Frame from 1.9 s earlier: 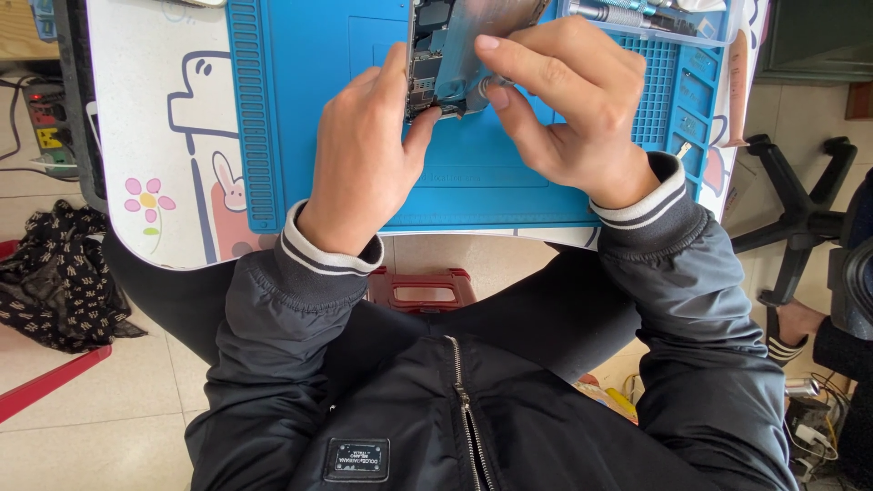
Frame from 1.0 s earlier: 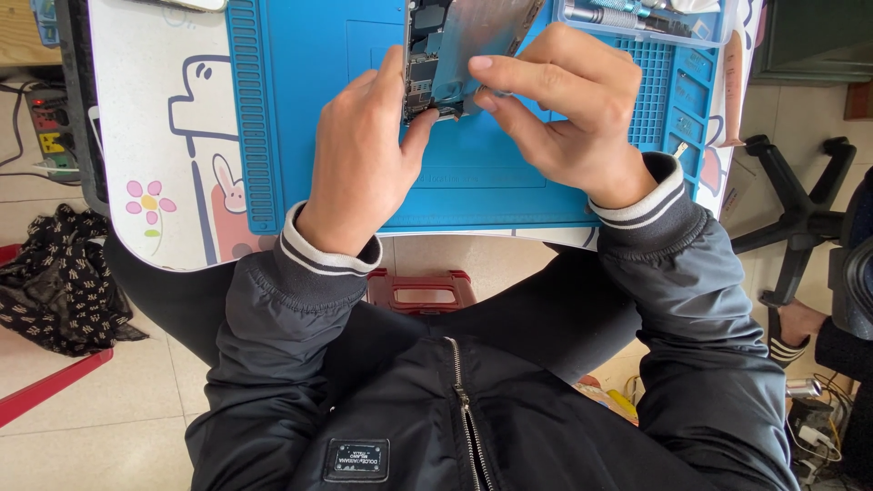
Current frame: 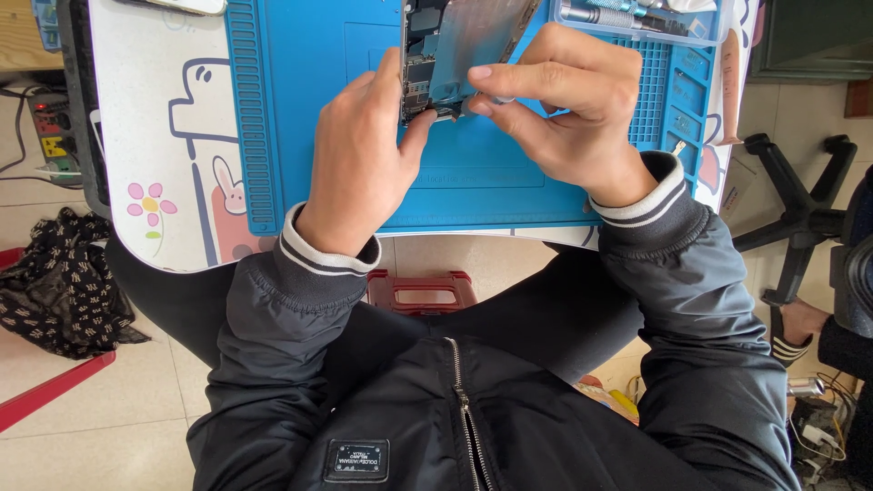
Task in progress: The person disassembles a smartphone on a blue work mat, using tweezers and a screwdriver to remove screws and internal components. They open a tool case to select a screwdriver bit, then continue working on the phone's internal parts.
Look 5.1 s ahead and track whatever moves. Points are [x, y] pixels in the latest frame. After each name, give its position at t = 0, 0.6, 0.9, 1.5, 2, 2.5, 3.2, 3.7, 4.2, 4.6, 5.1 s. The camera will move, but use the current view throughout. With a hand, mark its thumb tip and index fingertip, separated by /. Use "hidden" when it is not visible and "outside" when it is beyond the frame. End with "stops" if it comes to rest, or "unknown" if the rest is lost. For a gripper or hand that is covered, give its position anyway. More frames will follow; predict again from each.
opened smartphone chassis: [457, 38] [456, 37] [454, 41] [431, 17] [366, 34] [519, 60] [495, 182] [487, 175] [471, 156] [477, 121] [528, 154]
curved metal tweezers: hidden [607, 157] [607, 157] [607, 157] [607, 157] [607, 157] [607, 157] [604, 157] [608, 99] [606, 88] [633, 129]
small white cleaning cloth: [499, 100] [659, 6] outside stops
left hand: [430, 110]/[411, 60] [430, 112]/[402, 50] [430, 113]/[405, 53] [452, 114]/[427, 48] [466, 117]/[455, 100] [492, 183]/[474, 75] [477, 162]/[476, 99] [458, 136]/[469, 86] [433, 108]/[457, 69] [412, 98]/[427, 68] [473, 176]/[450, 123]
right hand: [473, 96]/[479, 76] outside outside/[761, 1] outside [519, 144]/[505, 127] [640, 8]/[614, 42] [488, 109]/[492, 91] [590, 139]/[626, 167] [601, 113]/[625, 110] [592, 93]/[576, 80] [585, 130]/[581, 127]

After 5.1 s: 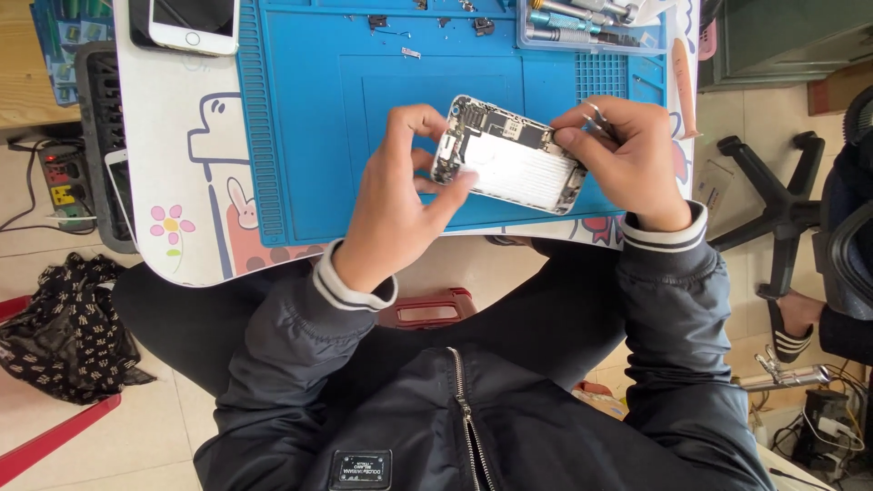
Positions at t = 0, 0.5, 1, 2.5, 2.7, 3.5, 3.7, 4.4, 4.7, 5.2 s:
curved metal tweezers: [600, 124] [574, 115] [560, 105] [561, 58] [556, 59] [525, 56] [533, 66] [553, 69] stops
left hand: [464, 174]/[440, 128] [458, 193]/[447, 133] [459, 197]/[443, 147] [463, 205]/[444, 150] stops
right hand: [560, 131]/[556, 128] [544, 119]/[540, 119] [553, 111]/[549, 94] [555, 65]/[550, 55] [554, 66]/[552, 56] [545, 70]/[539, 64] [547, 72]/[541, 70] [553, 68]/[553, 69] stops

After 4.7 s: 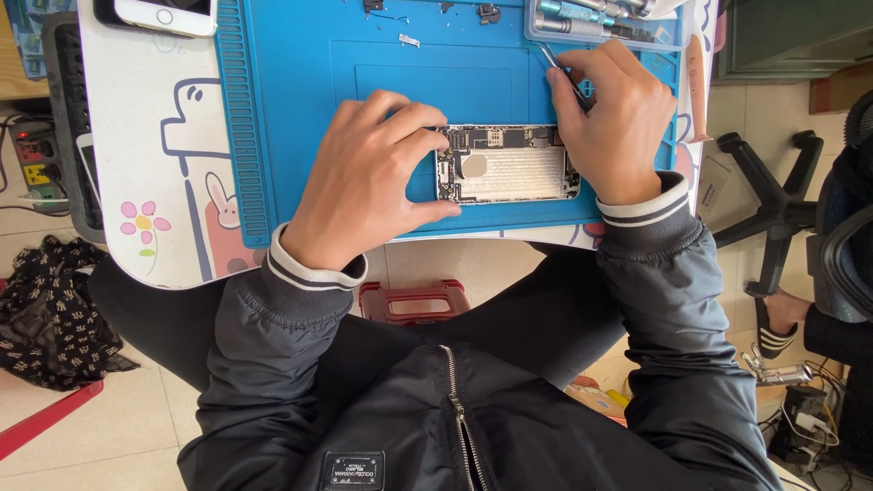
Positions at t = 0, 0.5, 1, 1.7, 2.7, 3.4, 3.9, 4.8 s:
curved metal tweezers: [567, 76] [567, 79] [582, 84] [639, 25] [600, 7] [572, 29] [564, 31] [595, 24]
clear plastic tool case with screwdrivers: [604, 19] [604, 19] [604, 19] [612, 13] [599, 2] stops
right hand: [554, 63]/[558, 64] [556, 61]/[556, 67] [573, 69]/[578, 71] [619, 28]/[636, 38] [593, 3]/[596, 1] [582, 17]/[584, 38] [583, 25]/[583, 49] [592, 14]/[585, 17]

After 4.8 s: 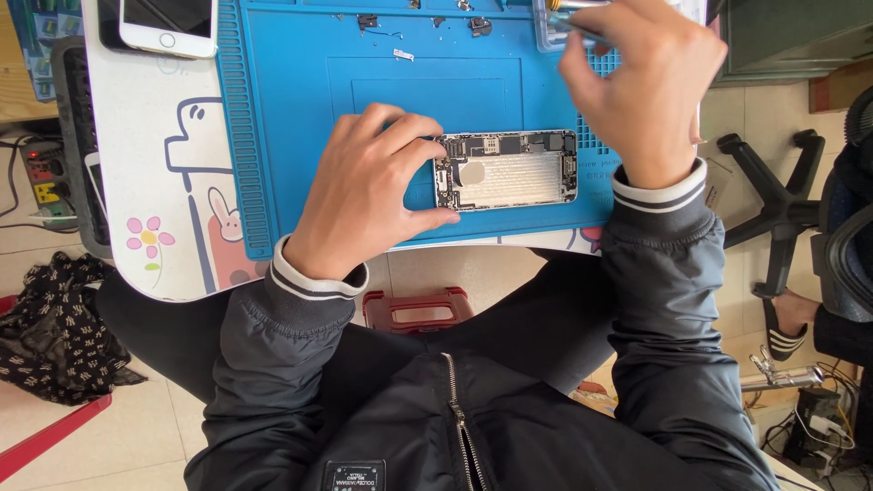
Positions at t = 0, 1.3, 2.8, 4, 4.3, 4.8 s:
curved metal tweezers: [584, 33] [583, 44] [686, 17] [712, 16] [712, 14] [763, 21]
clear plastic tool case with screwdrivers: [587, 16] [591, 17] [615, 12] [602, 18] [601, 15] [622, 15]
right hand: [580, 24]/[574, 27] [549, 46]/[566, 0] [643, 6]/[696, 48] [684, 6]/[725, 48] [705, 1]/[724, 39] outside/[739, 28]

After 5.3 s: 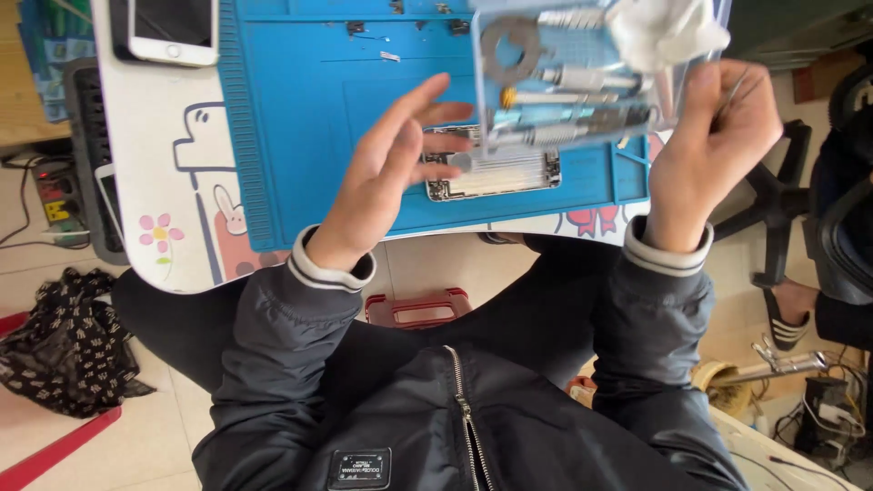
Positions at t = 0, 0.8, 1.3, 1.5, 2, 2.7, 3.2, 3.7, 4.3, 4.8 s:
curved metal tweezers: [730, 98] [587, 129] [455, 167] [433, 181] [422, 182] [421, 187] [419, 181] [508, 165] [423, 158] [426, 160]
clear plastic tool case with screwdrivers: [593, 71] [456, 120] [455, 122] [454, 119] [447, 113] [455, 116] [392, 89] [409, 92] [463, 122] [477, 132]
small white cleaning cloth: [666, 30] [509, 90] [506, 96] [506, 95] [500, 95] [508, 100] [455, 43] [475, 63] hidden hidden
left hand: [415, 136]/[442, 79] [341, 108]/[382, 56] [339, 111]/[388, 61] [342, 108]/[393, 62] [341, 108]/[384, 61] [352, 111]/[388, 63] [292, 103]/[309, 50] [309, 104]/[347, 59] [370, 118]/[411, 66] [389, 120]/[424, 73]
right hand: [710, 67]/[687, 86] [605, 136]/[599, 122] [464, 153]/[465, 156] [450, 166]/[451, 172] [446, 165]/[442, 173] [444, 169]/[439, 174] [437, 167]/[435, 179] [515, 155]/[518, 160] [453, 144]/[443, 150] [456, 143]/[447, 146]

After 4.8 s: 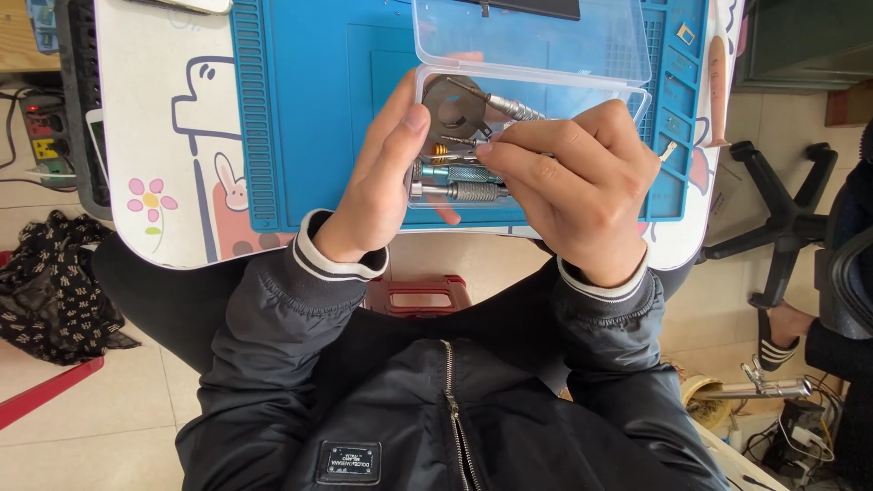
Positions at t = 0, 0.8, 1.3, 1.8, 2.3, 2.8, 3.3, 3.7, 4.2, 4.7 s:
curved metal tweezers: [461, 158] [466, 155] [462, 155] [463, 153] [458, 153] [462, 150] [459, 150] [460, 150] [515, 155] [451, 139]
clear plastic tool case with screwdrivers: [525, 134] [525, 135] [523, 135] [522, 133] [520, 133] [517, 132] [519, 132] [517, 131] [483, 95] [363, 58]
small white cleaning cloth: hidden hidden hidden hidden hidden hidden hidden hidden [550, 96] [518, 72]
left hand: [428, 110]/[470, 55] [430, 111]/[474, 58] [431, 111]/[469, 59] [426, 107]/[477, 59] [429, 107]/[474, 60] [426, 107]/[472, 56] [426, 108]/[470, 55] [422, 105]/[468, 54] [372, 82]/[422, 48] [210, 64]/[306, 17]
right hand: [499, 143]/[486, 144] [501, 140]/[489, 142] [501, 140]/[486, 141] [504, 140]/[488, 145] [498, 138]/[482, 143] [502, 137]/[487, 144] [497, 137]/[483, 143] [497, 140]/[484, 143] [548, 136]/[542, 151] [478, 122]/[469, 135]

